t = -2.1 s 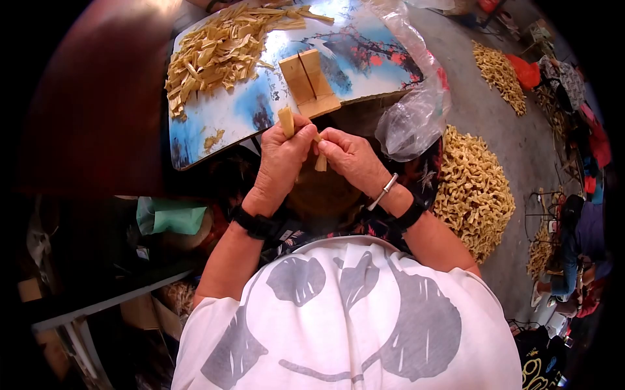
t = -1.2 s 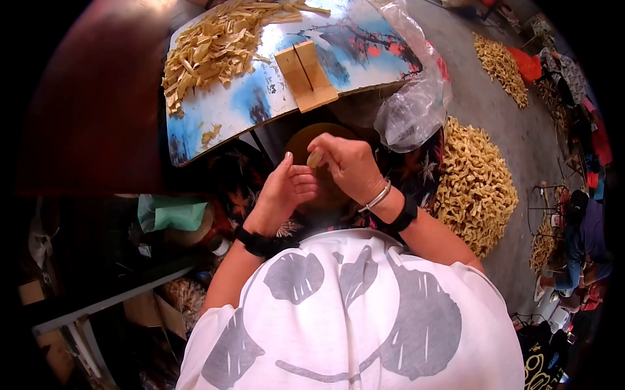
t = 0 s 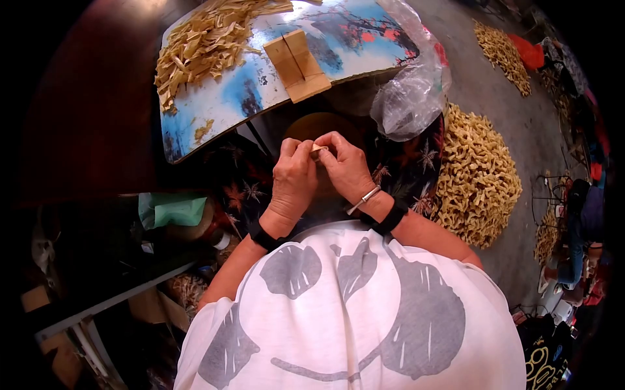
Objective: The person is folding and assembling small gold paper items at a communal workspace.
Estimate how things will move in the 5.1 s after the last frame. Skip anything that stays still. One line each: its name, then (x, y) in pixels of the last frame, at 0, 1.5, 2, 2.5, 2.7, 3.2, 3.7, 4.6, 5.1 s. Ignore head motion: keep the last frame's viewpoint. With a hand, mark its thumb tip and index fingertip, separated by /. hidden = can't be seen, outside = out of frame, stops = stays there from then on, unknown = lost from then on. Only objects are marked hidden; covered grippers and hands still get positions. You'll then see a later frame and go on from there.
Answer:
pale gold strip: (318, 149) (305, 130) (315, 143) (315, 111) (310, 91) (293, 59) (273, 58) (314, 169) (318, 161)
left hand: (308, 153)/(314, 141) (311, 147)/(319, 144) (300, 152)/(306, 160) (307, 125)/(304, 113) (316, 111)/(314, 100) (275, 68)/(273, 71) (265, 64)/(276, 72) (310, 158)/(310, 151) (308, 161)/(307, 137)
right hand: (317, 150)/(318, 144) (306, 145)/(314, 127) (312, 137)/(318, 139) (313, 93)/(320, 94) (311, 87)/(320, 94) (306, 50)/(309, 51) (315, 60)/(322, 57) (318, 164)/(321, 163) (316, 153)/(323, 148)

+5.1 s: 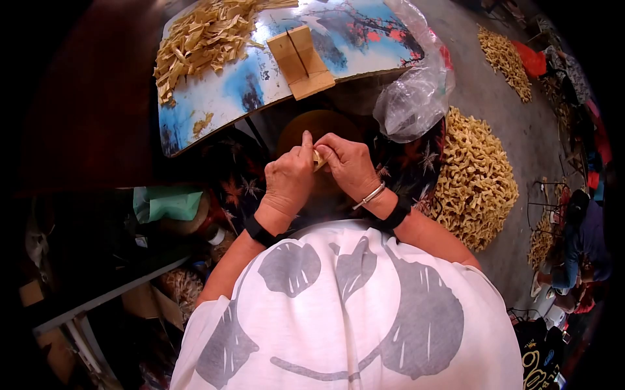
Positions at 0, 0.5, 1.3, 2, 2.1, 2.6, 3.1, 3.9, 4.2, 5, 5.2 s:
pale gold strip: (318, 159) (311, 152) (304, 135) (314, 146) (313, 147) (296, 43) (271, 58) hidden hidden hidden hidden
long pale gold strip: hidden hidden hidden hidden hidden hidden hidden hidden hidden (460, 197) (498, 192)
left hand: (308, 159)/(308, 135) (304, 154)/(303, 145) (308, 141)/(313, 135) (304, 153)/(307, 163) (301, 156)/(305, 165) (279, 49)/(275, 49) (270, 70)/(277, 69) (158, 32)/(166, 28) (207, 51)/(214, 43) (348, 76)/(355, 71) (427, 141)/(440, 117)
right hand: (317, 151)/(325, 147) (317, 148)/(313, 155) (315, 150)/(316, 154) (318, 138)/(322, 141) (320, 136)/(324, 140) (313, 33)/(314, 35) (329, 61)/(331, 60) (390, 118)/(386, 114) (467, 177)/(462, 174) (472, 190)/(472, 191) (513, 180)/(514, 174)

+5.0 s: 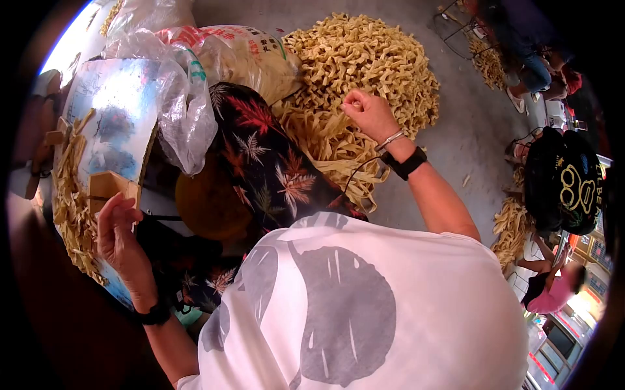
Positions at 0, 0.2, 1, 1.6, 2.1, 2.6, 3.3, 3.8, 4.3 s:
long pale gold strip: (340, 123) (323, 120) (276, 34) (120, 229) (201, 219) (183, 246) (184, 249) (189, 248) (186, 241)
left hand: (118, 209)/(120, 193) (195, 180)/(183, 143) unknown
right hand: (346, 105)/(348, 105) (326, 85)/(326, 72) (294, 152)/(290, 128) (147, 247)/(138, 234) (176, 200)/(173, 198) (159, 208)/(161, 215) (186, 249)/(167, 243) (182, 254)/(184, 246) (173, 230)/(182, 226)

